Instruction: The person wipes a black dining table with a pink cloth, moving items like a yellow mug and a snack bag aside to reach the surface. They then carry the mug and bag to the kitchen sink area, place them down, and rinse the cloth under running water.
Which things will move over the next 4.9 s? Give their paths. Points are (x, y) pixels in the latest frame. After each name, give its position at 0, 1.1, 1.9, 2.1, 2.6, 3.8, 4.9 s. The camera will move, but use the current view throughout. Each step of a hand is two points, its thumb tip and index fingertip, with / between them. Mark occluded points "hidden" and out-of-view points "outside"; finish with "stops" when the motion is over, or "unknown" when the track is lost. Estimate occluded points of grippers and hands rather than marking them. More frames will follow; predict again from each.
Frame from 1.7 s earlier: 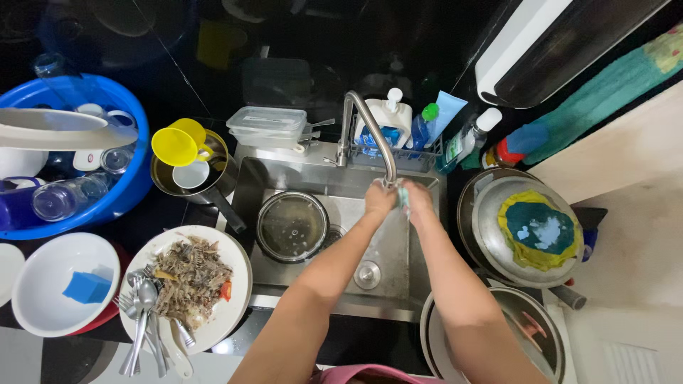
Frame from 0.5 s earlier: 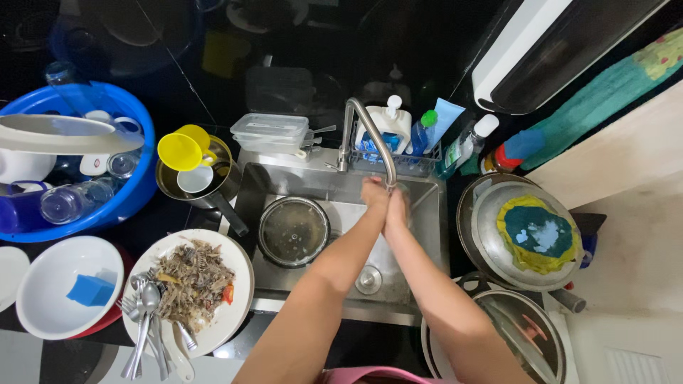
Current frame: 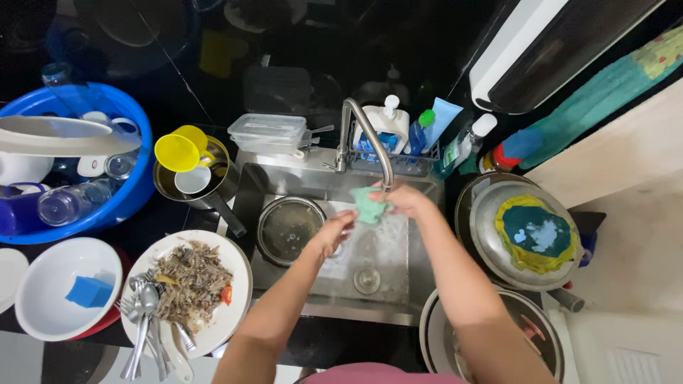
pink and green cloth: (368, 205) (374, 214) (381, 206) (375, 202) hidden (378, 207) (380, 213)
left hand: (356, 215)/(357, 213) (359, 204)/(368, 205) (370, 207)/(369, 204) (368, 194)/(374, 189) (373, 202)/(386, 205) (361, 198)/(369, 198) (371, 205)/(379, 210)
right hand: (374, 197)/(375, 192) (379, 204)/(373, 201) (394, 189)/(390, 186) (384, 195)/(381, 192) (366, 205)/(371, 211) (382, 197)/(380, 192) (378, 186)/(378, 187)

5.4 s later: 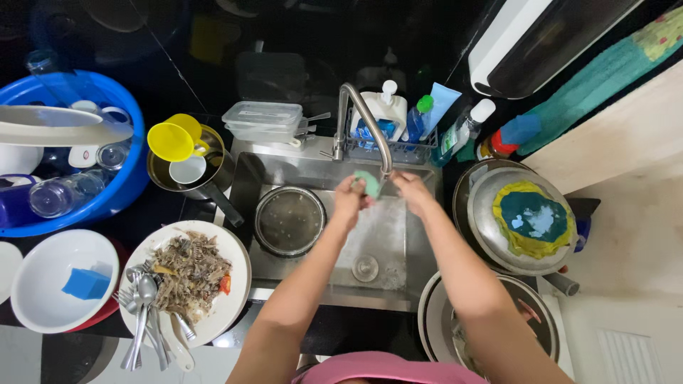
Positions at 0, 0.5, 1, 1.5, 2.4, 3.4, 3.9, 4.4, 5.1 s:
pink and green cloth: (368, 185) (366, 195) (361, 190) (375, 196) (375, 197) (381, 195) (352, 200) (375, 205) (362, 192)
left hand: (367, 186)/(366, 180) (353, 191)/(356, 187) (358, 179)/(378, 183) (369, 193)/(377, 192) (365, 184)/(372, 179) (386, 200)/(381, 185) (383, 186)/(365, 179) (364, 175)/(367, 188) (380, 205)/(381, 192)
right hand: (390, 180)/(388, 176) (376, 196)/(366, 182) (357, 190)/(364, 190) (369, 184)/(374, 183) (388, 192)/(383, 189) (383, 175)/(359, 186) (383, 185)/(365, 179) (368, 189)/(361, 185) (378, 179)/(364, 187)

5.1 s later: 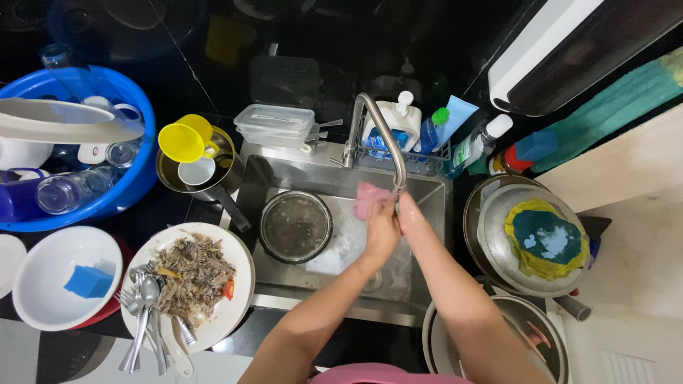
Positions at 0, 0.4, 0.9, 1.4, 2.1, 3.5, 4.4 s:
pink and green cloth: (372, 201) (377, 215) (376, 196) (385, 218) (385, 194) (373, 214) (376, 219)
left hand: (390, 215)/(392, 202) (367, 204)/(367, 200) (378, 197)/(393, 201) (376, 201)/(386, 204) (376, 188)/(391, 200) (353, 182)/(345, 159) (338, 235)/(345, 216)
right hand: (389, 187)/(374, 195) (380, 204)/(378, 197) (369, 197)/(375, 200) (377, 193)/(384, 193) (374, 192)/(382, 205) (385, 191)/(374, 197) (366, 212)/(364, 199)

